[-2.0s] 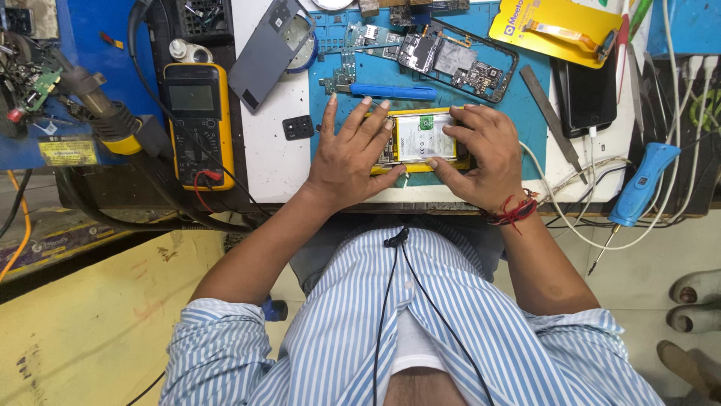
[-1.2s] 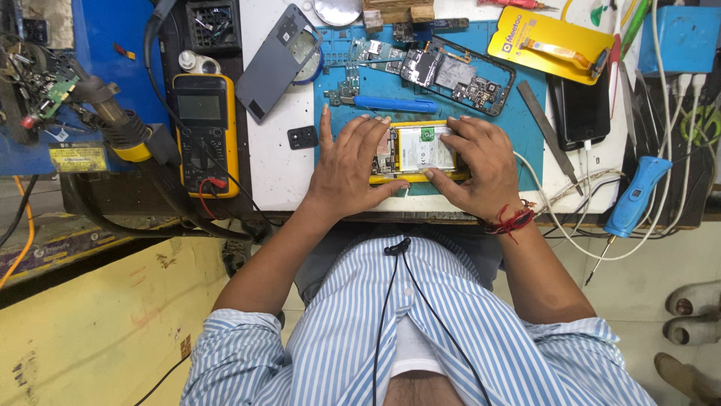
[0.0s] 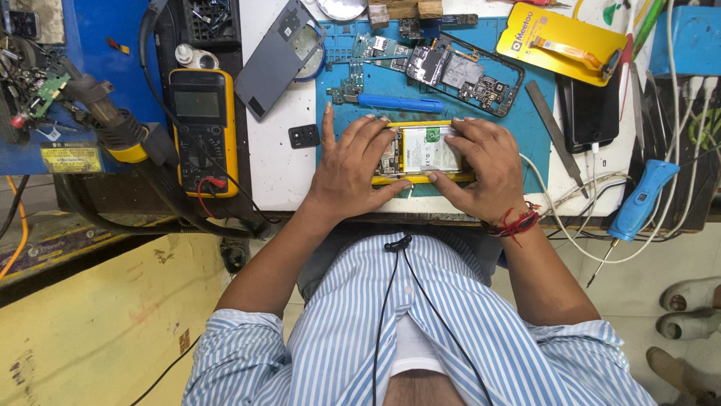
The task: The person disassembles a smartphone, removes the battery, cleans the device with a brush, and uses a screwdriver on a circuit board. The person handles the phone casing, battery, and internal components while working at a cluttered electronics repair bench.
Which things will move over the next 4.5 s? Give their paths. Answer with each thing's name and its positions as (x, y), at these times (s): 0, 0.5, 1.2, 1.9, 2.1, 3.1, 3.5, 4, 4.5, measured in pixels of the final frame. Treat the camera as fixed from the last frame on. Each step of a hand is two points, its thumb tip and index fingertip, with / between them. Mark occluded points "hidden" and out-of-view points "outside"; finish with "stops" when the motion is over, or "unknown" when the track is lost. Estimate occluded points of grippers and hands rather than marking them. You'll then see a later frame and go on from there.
opened smartphone with white battery: (422, 149) (422, 149) (422, 149) (421, 150) (406, 151) stops
black phone midframe: (464, 73) (464, 73) (464, 73) (464, 73) (464, 73) (420, 141) (424, 190) (419, 194) (419, 194)
left hand: (408, 187)/(390, 134) (407, 182)/(388, 129) (395, 182)/(371, 191) (396, 181)/(367, 197) (394, 179)/(367, 195) (383, 169)/(361, 132) (367, 193)/(382, 188) (365, 198)/(382, 190) (369, 206)/(378, 188)
right hand: (432, 175)/(448, 139) (432, 175)/(448, 139) (434, 173)/(450, 139) (440, 164)/(458, 138) (454, 153)/(470, 130) (471, 161)/(470, 148) (451, 193)/(455, 170) (416, 182)/(413, 171) (412, 177)/(410, 166)

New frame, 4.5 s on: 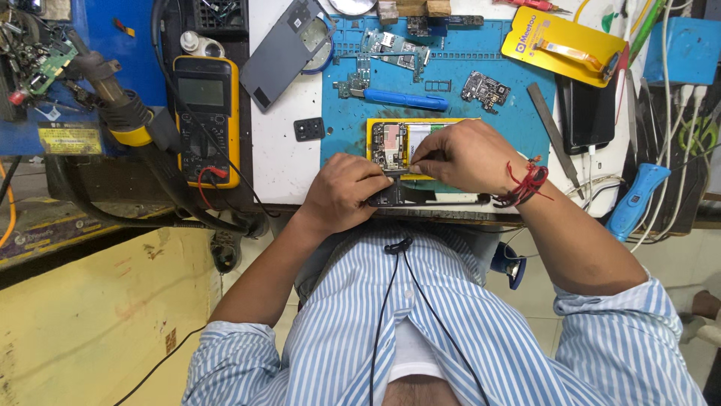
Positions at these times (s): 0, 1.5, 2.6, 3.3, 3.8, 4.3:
right hand: (421, 172)/(418, 161) (421, 168)/(425, 152) (419, 166)/(424, 147) (415, 175)/(415, 154) stops

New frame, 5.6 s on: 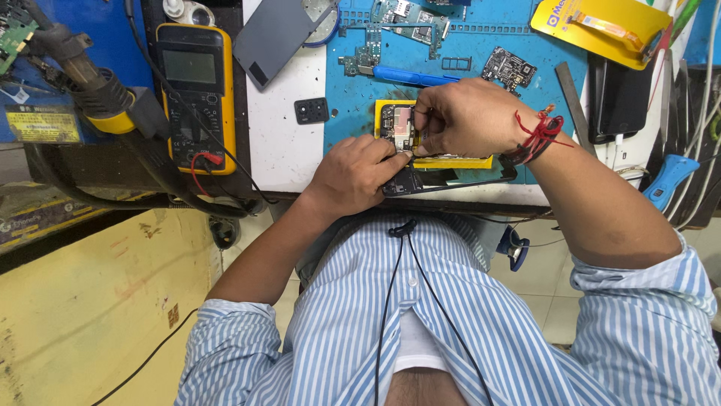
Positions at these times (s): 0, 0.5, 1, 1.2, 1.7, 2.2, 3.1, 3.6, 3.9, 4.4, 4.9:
opened smartphone with white battery: (412, 130) (412, 130) (412, 130) (412, 130) (412, 130) (412, 130) (440, 135) stops
black phone midframe: (446, 174) (446, 172) (446, 169) (446, 168) (445, 167) (441, 164) (433, 128) stops
left hand: (382, 179)/(404, 156) (386, 182)/(405, 156) (393, 178)/(404, 155) (394, 178)/(403, 156) (390, 180)/(404, 154) (387, 178)/(400, 156) (407, 164)/(382, 96) (401, 165)/(387, 96) (403, 170)/(388, 92) (407, 171)/(393, 107) (405, 170)/(394, 110)
right hand: (424, 154)/(425, 127) (425, 152)/(424, 127) (424, 150)/(428, 128) (423, 147)/(428, 125) (424, 148)/(427, 124) (428, 141)/(430, 121) (487, 119)/(493, 101) (482, 123)/(491, 105) (484, 125)/(489, 102) (484, 126)/(488, 102) (444, 168)/(463, 106)

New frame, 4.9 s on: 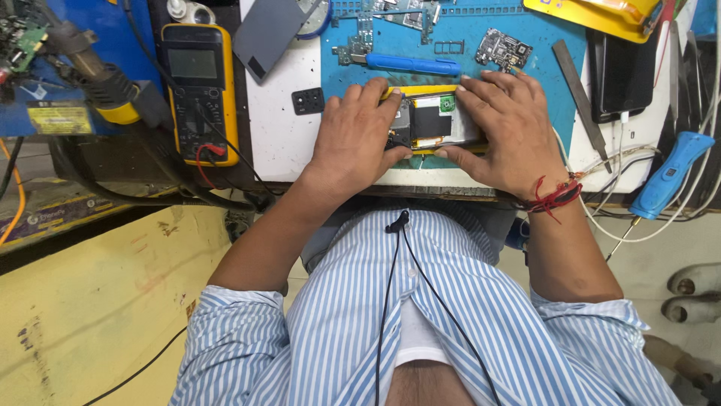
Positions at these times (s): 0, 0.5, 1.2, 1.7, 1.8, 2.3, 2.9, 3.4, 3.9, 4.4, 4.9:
opened smartphone with white battery: (434, 120) (432, 128) (423, 120) (428, 107) (427, 110) (433, 104) (431, 114) (387, 78) (402, 98) (442, 143) (438, 144)
black phone midframe: (430, 120) (430, 127) (423, 116) (427, 105) (426, 99) hidden hidden hidden hidden (439, 139) (436, 141)
white charging cable: (584, 205) (584, 205) (584, 205) (584, 205) (584, 205) (584, 205) (584, 205) (602, 236) (626, 229) (620, 231) (601, 224)
left hand: (405, 159)/(391, 98) (406, 166)/(393, 103) (400, 129)/(409, 111) (392, 119)/(394, 82) (391, 113)/(399, 91) (413, 115)/(418, 108) (413, 138)/(420, 130) (374, 105)/(381, 93) (391, 109)/(407, 95) (426, 158)/(447, 139) (427, 160)/(439, 148)
right hand: (443, 155)/(460, 91) (438, 161)/(456, 93) (450, 128)/(442, 113) (449, 116)/(449, 104) (453, 113)/(457, 97) (470, 109)/(473, 91) (465, 125)/(467, 106) (456, 146)/(451, 144) (438, 128)/(446, 118) (472, 158)/(469, 137) (472, 155)/(467, 124)

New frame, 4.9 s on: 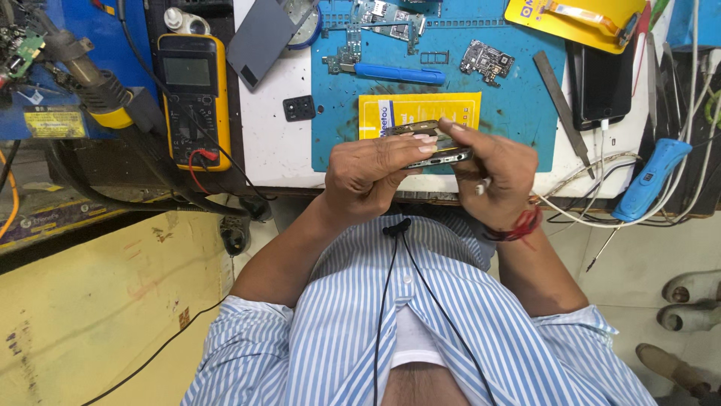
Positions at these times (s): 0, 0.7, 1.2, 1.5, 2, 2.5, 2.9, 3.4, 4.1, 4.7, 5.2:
opened smartphone with white battery: (426, 147) (427, 144) (435, 129) (408, 134) (400, 139) (406, 145) (403, 149) (402, 161) (401, 143) (388, 133) (400, 151)
black phone midframe: (426, 144) (427, 144) (435, 127) (408, 131) (400, 132) (406, 143) (403, 148) (402, 161) (401, 141) (385, 131) (400, 149)
white charging cable: (569, 214) (567, 229) (556, 237) (567, 227) (566, 223) (595, 222) (601, 229) (575, 228) (585, 236) (591, 239) (568, 228)
left hand: (417, 163)/(428, 151) (393, 145)/(403, 111) (403, 136)/(405, 99) (400, 150)/(412, 127) (367, 140)/(363, 115) (397, 165)/(411, 161) (404, 173)/(416, 164) (404, 169)/(416, 154) (401, 167)/(425, 145) (402, 170)/(425, 144) (396, 168)/(410, 154)
right hand: (461, 158)/(455, 128) (453, 151)/(443, 121) (442, 138)/(437, 117) (438, 148)/(443, 129) (428, 158)/(436, 134) (445, 165)/(453, 130) (515, 153)/(529, 139) (426, 167)/(436, 147) (509, 151)/(513, 145) (449, 179)/(452, 165) (483, 101)/(487, 91)

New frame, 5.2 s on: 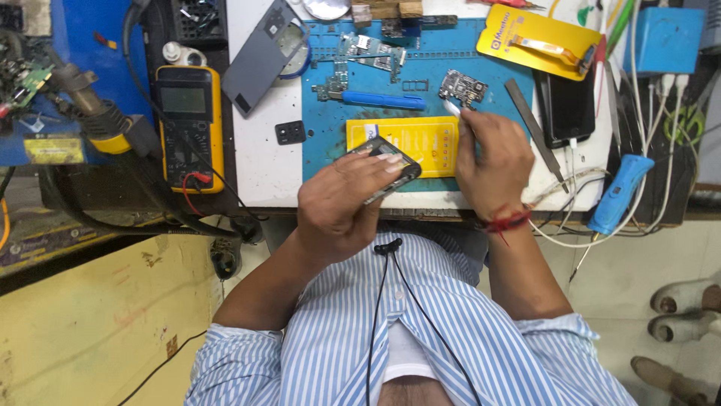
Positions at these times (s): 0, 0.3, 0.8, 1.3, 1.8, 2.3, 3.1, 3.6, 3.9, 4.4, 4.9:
white charging cable: (543, 235) (503, 196) stops
white charging cable with thick plug: hidden hidden (622, 11) (585, 40) (395, 174) (396, 171) (398, 179) (435, 184) (404, 177) (409, 173) (423, 182)
left hand: (382, 183)/(395, 169) (383, 183)/(393, 166) (383, 181)/(390, 162) (392, 181)/(394, 156) (391, 180)/(400, 155) (393, 180)/(399, 151) (387, 185)/(390, 145) (390, 186)/(391, 150) (391, 184)/(391, 146) (392, 187)/(394, 143) (392, 188)/(397, 146)
right hand: (461, 121)/(463, 111) (490, 113)/(495, 99) (610, 36)/(619, 21) (558, 90)/(575, 59) (421, 198)/(406, 171) (419, 196)/(408, 170) (425, 209)/(417, 182) (440, 209)/(444, 179) (419, 201)/(409, 181) (425, 200)/(415, 176) (428, 205)/(429, 184)

